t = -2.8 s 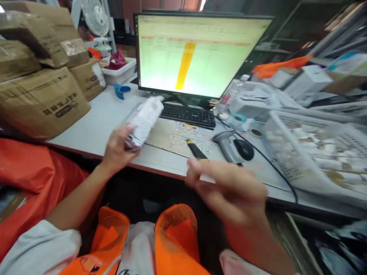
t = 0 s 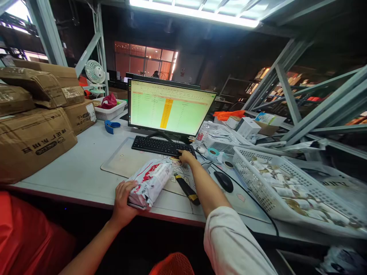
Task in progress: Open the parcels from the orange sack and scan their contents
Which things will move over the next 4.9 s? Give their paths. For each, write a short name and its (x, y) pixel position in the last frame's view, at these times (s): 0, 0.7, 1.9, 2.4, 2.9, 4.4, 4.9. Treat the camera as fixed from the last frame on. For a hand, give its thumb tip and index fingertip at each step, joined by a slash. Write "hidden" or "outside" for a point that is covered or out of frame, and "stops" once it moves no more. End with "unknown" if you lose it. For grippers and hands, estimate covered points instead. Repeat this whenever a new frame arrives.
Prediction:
black and yellow utility knife: (187, 189) (182, 183) (190, 189) (195, 194) stops
white printed mailer bag: (150, 183) (135, 167) (145, 178) (152, 179) (153, 178) (117, 241) (190, 260)
flat white product box: hidden hidden hidden hidden hidden outside (128, 204)
left hand: (145, 203)/(137, 186) (112, 157)/(118, 164) (131, 166)/(132, 163) (146, 177)/(140, 179) (146, 177)/(147, 173) (131, 267)/(116, 211) (109, 206)/(99, 184)
right hand: (177, 157)/(179, 154) (183, 187)/(180, 177) (189, 188)/(186, 183) unknown

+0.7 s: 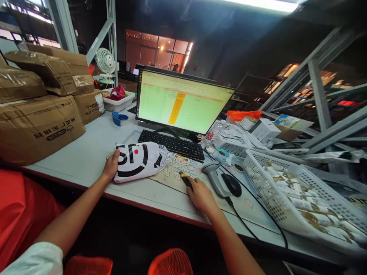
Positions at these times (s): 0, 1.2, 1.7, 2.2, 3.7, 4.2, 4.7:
black and yellow utility knife: (188, 182) (196, 189) (201, 195) stops
white printed mailer bag: (140, 161) (151, 174) (157, 175) (159, 175) (120, 234) (196, 266) outside
flat white product box: hidden hidden hidden hidden (126, 274) (133, 199) (147, 173)
left hand: (118, 150)/(124, 157) (137, 161)/(138, 158) (151, 172)/(145, 174) (151, 173)/(152, 169) (132, 260)/(120, 203) (114, 198)/(105, 175) (137, 172)/(127, 155)
right hand: (188, 187)/(186, 176) (196, 189)/(192, 183) unknown

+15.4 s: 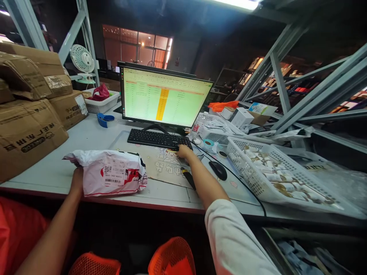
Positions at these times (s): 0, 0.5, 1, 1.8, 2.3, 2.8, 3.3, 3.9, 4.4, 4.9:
black and yellow utility knife: (189, 178) (189, 178) (192, 178) (150, 174) (184, 177) (184, 184) stops
white printed mailer bag: hidden hidden (138, 202) (132, 182) (128, 187) (126, 188) (128, 183) (125, 182) stops
right hand: (175, 150)/(178, 147) (172, 152)/(172, 145) (195, 182)/(191, 173) (155, 171)/(153, 178) (187, 179)/(185, 171) (144, 172)/(136, 162) (135, 162)/(132, 166) (134, 160)/(131, 162) stops

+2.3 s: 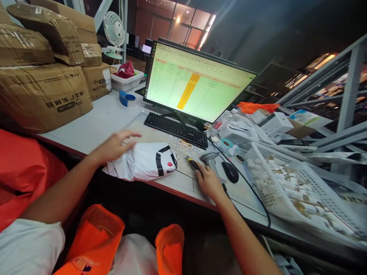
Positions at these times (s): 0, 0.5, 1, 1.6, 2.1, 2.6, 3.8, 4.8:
left hand: (136, 142)/(141, 137) (155, 162)/(153, 163) (162, 177)/(156, 179) (156, 153)/(150, 155) (153, 153)/(152, 152) (154, 154)/(152, 153) (158, 162)/(161, 158) (159, 156)/(153, 159)
right hand: (197, 171)/(196, 163) (157, 153)/(152, 142) (150, 143)/(146, 146) (149, 141)/(146, 142) (149, 141)/(145, 141) (149, 141)/(145, 141) (149, 141)/(145, 142) (148, 155)/(141, 139)

